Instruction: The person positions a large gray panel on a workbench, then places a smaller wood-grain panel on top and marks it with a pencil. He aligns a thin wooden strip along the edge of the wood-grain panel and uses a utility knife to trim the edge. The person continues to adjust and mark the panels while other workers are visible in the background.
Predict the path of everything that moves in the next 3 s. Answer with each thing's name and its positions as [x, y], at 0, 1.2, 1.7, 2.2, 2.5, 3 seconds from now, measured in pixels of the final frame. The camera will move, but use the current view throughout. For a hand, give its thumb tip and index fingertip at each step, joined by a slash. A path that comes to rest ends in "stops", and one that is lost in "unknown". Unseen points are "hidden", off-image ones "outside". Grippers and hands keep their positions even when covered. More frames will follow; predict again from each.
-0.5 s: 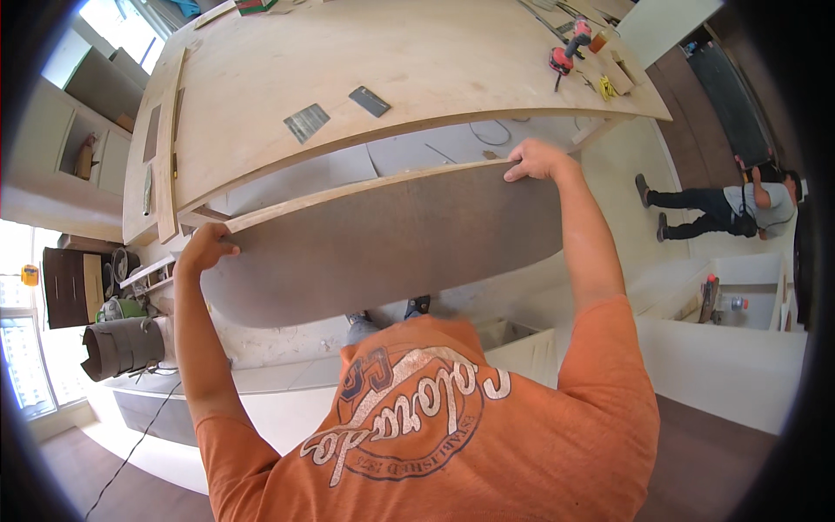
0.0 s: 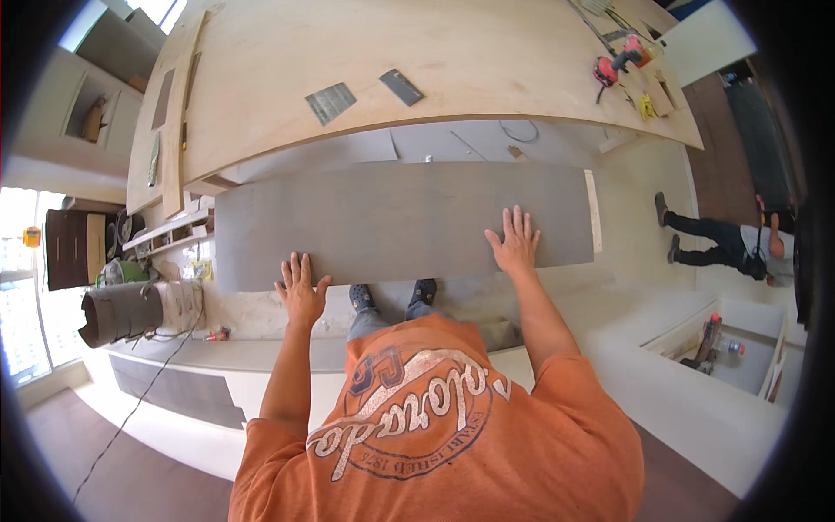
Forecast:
large gray panel: [404, 222] [432, 225] [404, 225] [407, 218] [420, 219] [412, 221]
left hand: [326, 279]/[305, 255] [278, 279]/[281, 282] [296, 279]/[294, 284] [303, 290]/[292, 285] [283, 282]/[285, 281] [294, 283]/[292, 283]
right hand: [489, 233]/[508, 211] [556, 246]/[557, 254] [570, 242]/[570, 250] [565, 241]/[566, 249] [558, 241]/[559, 249] [529, 240]/[556, 232]

